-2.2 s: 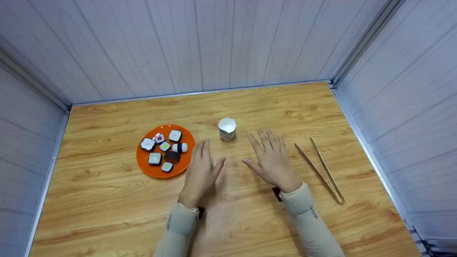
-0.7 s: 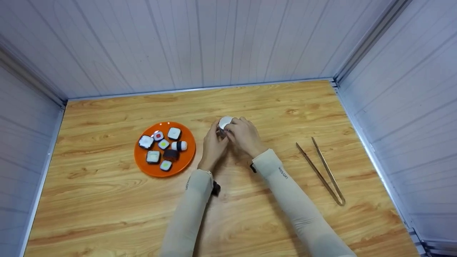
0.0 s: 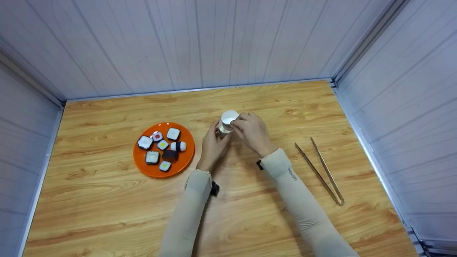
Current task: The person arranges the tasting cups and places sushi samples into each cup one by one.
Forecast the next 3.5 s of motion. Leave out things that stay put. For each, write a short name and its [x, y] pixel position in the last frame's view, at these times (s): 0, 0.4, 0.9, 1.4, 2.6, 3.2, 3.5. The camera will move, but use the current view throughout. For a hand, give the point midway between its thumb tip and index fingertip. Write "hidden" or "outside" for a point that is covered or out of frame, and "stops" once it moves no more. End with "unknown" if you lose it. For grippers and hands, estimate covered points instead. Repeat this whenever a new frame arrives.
patterned paper tasting cup: [229, 119] [244, 118] [249, 126] [247, 130] hidden hidden hidden
right hand: [229, 124] [242, 124] [247, 132] [246, 135] [228, 118] stops

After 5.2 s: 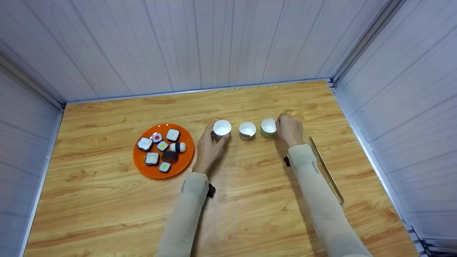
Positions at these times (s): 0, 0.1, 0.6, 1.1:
right hand: [275, 120] [275, 120] [276, 119] [252, 118]

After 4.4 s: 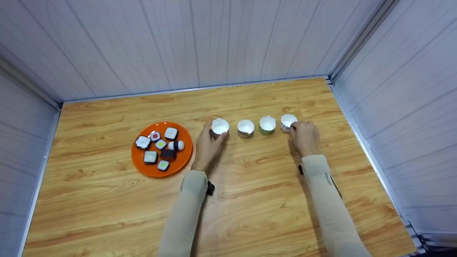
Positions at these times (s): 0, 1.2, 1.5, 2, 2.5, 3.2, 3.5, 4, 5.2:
right hand: [289, 126] [264, 121] [242, 123] [221, 131] stops

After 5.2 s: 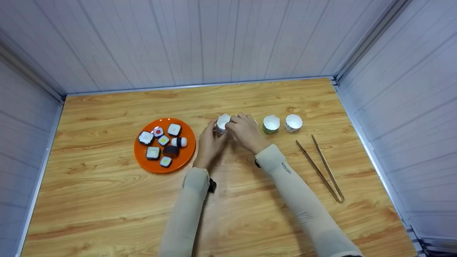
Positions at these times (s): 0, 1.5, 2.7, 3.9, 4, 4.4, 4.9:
dark green paper tasting cup: [224, 123] [224, 124] [225, 126] [241, 135] [240, 141] [234, 156] [231, 159]
right hand: [225, 126] [223, 112] [222, 114] [239, 121] [240, 127] [235, 144] [232, 147]

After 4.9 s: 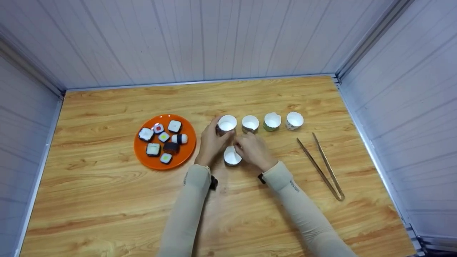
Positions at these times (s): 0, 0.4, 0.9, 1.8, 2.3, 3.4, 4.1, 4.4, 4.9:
white paper tasting cup: [227, 124] [227, 124] [227, 124] [242, 123] [258, 145] [253, 150] stops
white paper tasting cup: hidden hidden hidden [226, 126] [226, 126] [226, 126] [225, 125] [226, 124] [238, 119]
right hand: [233, 144] [235, 134] [232, 125] [245, 128] [261, 150] [245, 136] [229, 131] [230, 128] [241, 125]

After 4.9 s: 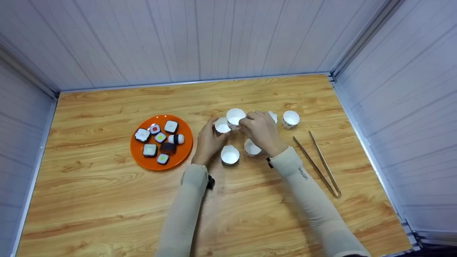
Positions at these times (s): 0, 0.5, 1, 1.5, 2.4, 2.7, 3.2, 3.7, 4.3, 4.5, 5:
white paper tasting cup: [235, 119] [272, 129] [275, 148] [275, 147] [281, 145] stops
right hand: [238, 124] [273, 135] [275, 154] [276, 150] [230, 120] [231, 121] [232, 121] [229, 121] [229, 122] [228, 122] [225, 125]

